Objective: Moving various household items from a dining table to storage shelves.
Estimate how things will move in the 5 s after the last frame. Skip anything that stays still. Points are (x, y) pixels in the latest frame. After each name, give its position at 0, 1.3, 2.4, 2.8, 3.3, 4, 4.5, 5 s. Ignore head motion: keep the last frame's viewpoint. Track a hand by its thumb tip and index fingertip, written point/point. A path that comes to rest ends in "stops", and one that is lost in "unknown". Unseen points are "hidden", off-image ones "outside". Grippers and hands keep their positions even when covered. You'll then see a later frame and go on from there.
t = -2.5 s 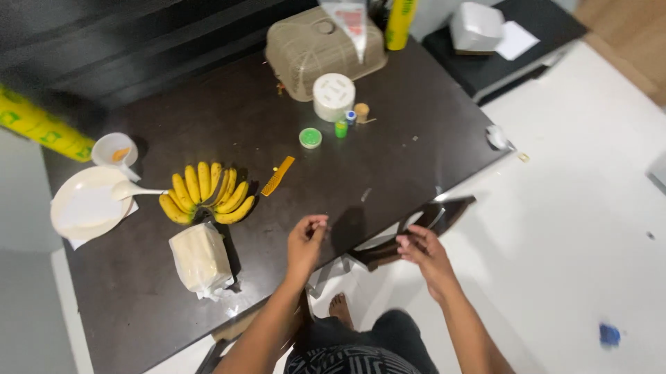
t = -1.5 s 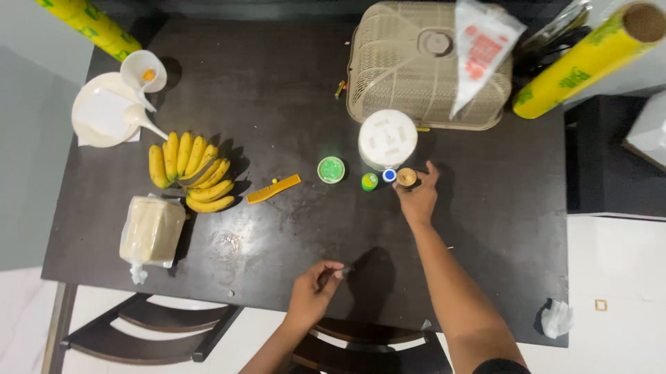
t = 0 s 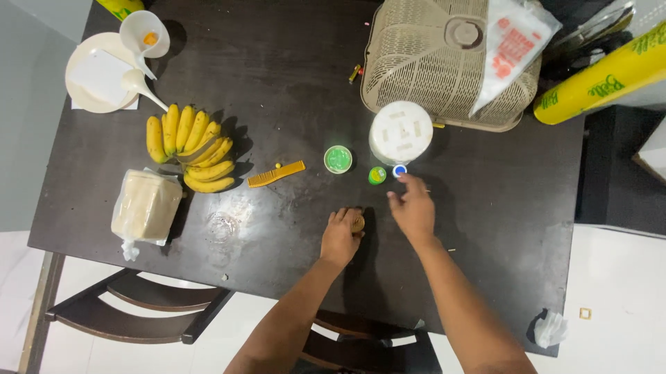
small clear toothpick container: (356, 222) (347, 240) (262, 283) outside outside outside outside outside
small green-capped bottle: (377, 176) (352, 216) (284, 236) (118, 320) outside outside outside outside
small bottle with blue and white cap: (400, 171) (400, 171) (337, 203) (149, 297) outside outside outside outside
left hand: (359, 239)/(359, 210) (349, 251)/(362, 228) (296, 276)/(293, 242) (121, 370)/(92, 341) outside outside outside outside
right hand: (391, 194)/(401, 175) (384, 201)/(394, 183) (331, 211)/(342, 200) (134, 316)/(134, 301) outside outside outside outside

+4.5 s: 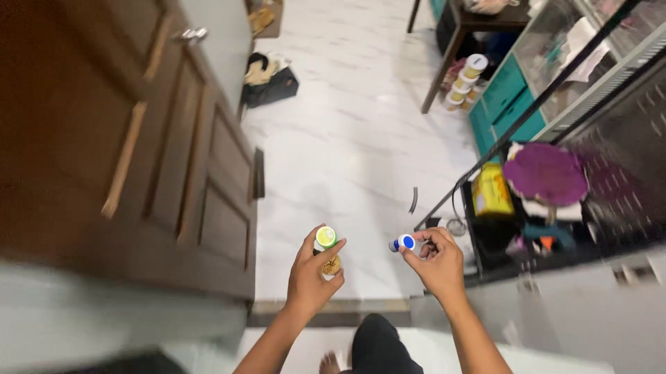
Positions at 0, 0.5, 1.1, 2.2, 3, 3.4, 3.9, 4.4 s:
small clear toothpick container: (331, 265) (348, 92) outside outside outside outside outside outside
small green-capped bottle: (325, 239) (346, 61) outside outside outside outside outside outside
small bottle with blue and white cap: (404, 243) (410, 75) outside outside outside outside outside outside
left hand: (339, 273)/(344, 242) (356, 92)/(359, 71) outside outside outside outside outside outside
right hand: (403, 249)/(413, 241) (408, 78)/(416, 73) outside outside outside outside outside outside

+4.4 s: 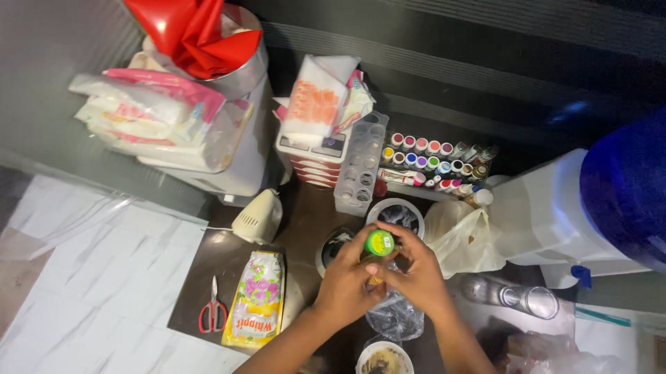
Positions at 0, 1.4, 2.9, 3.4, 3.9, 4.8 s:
small clear toothpick container: (375, 276) (143, 324) outside outside outside hidden
small green-capped bottle: (379, 244) (205, 271) (189, 258) (189, 258) (189, 258) hidden
left hand: (384, 289)/(393, 251) (153, 331)/(116, 299) outside outside (68, 296)/(96, 269) outside
right hand: (367, 271)/(376, 226) (217, 274)/(219, 249) outside outside (58, 253)/(82, 235) outside

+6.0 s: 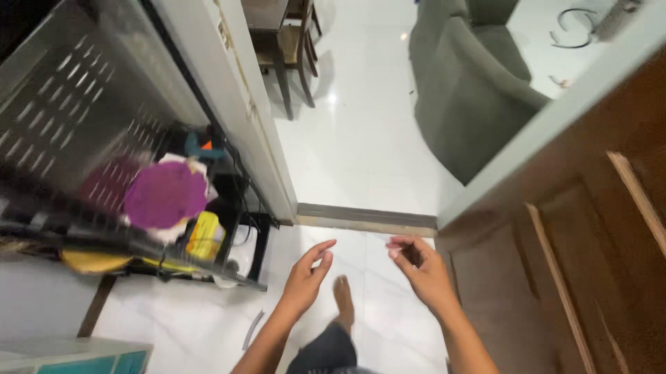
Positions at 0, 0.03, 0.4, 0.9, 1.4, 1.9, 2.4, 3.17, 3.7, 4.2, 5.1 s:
left hand: (329, 256)/(333, 245) (330, 241)/(333, 231) (350, 101)/(349, 103) (361, 3)/(360, 8) outside outside outside outside outside outside outside
right hand: (391, 256)/(391, 244) (392, 239)/(392, 229) (417, 124)/(415, 123) (419, 6)/(416, 10) outside outside outside outside outside outside outside

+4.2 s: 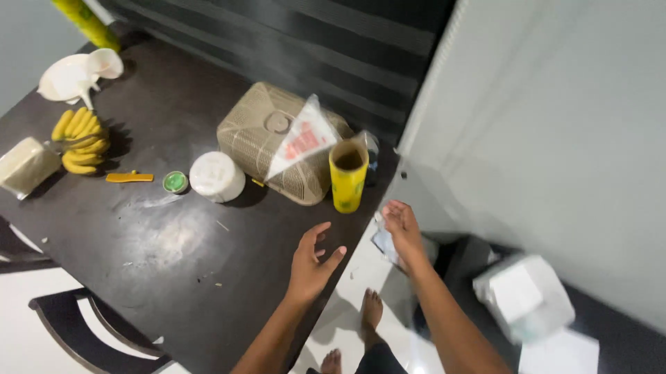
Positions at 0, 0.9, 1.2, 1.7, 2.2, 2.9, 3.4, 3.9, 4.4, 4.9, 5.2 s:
thick yellow cling film roll: (348, 177) (342, 178) (344, 197) (431, 266) (478, 327) (474, 321) (462, 314) (335, 350) outside outside outside
black clothes iron: (369, 156) (367, 158) (387, 177) (474, 304) (491, 352) (473, 323) (478, 321) (478, 321) hidden hidden hidden
left hand: (343, 249)/(328, 225) (361, 184)/(326, 158) (364, 204)/(343, 174) (449, 281)/(444, 239) (508, 346)/(498, 303) (496, 335)/(488, 295) (497, 335)/(473, 291) outside/(318, 345) outside outside outside
right hand: (385, 212)/(388, 204) (362, 169)/(383, 158) (389, 186)/(395, 179) (477, 311)/(496, 313) (492, 354)/(505, 360) (474, 323)/(487, 326) (469, 346)/(485, 301) outside/(333, 340) outside outside outside

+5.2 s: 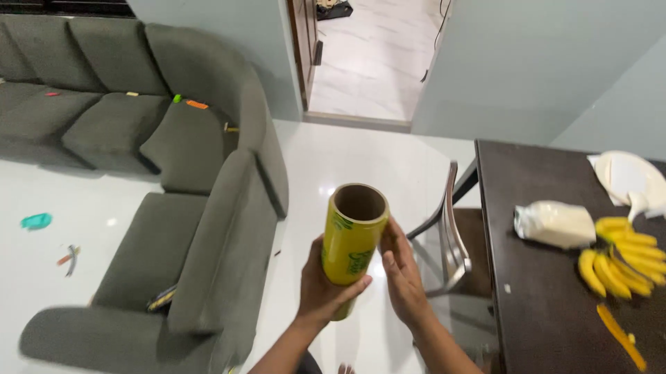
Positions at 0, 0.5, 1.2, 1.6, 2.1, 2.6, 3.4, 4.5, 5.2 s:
thick yellow cling film roll: (352, 244) (372, 89) (513, 29) (595, 30) outside outside (629, 21) outside outside
yellow cling film roll with green logos: outside outside outside outside outside outside (659, 68) outside outside
left hand: (371, 278)/(337, 236) (377, 109)/(364, 83) (508, 43)/(506, 26) (580, 40)/(591, 27) (660, 71)/outside outside (615, 31)/(629, 19) outside outside
right hand: (386, 251)/(386, 216) (408, 108)/(412, 111) (556, 52)/(563, 66) (618, 77)/(627, 93) outside outside outside outside outside

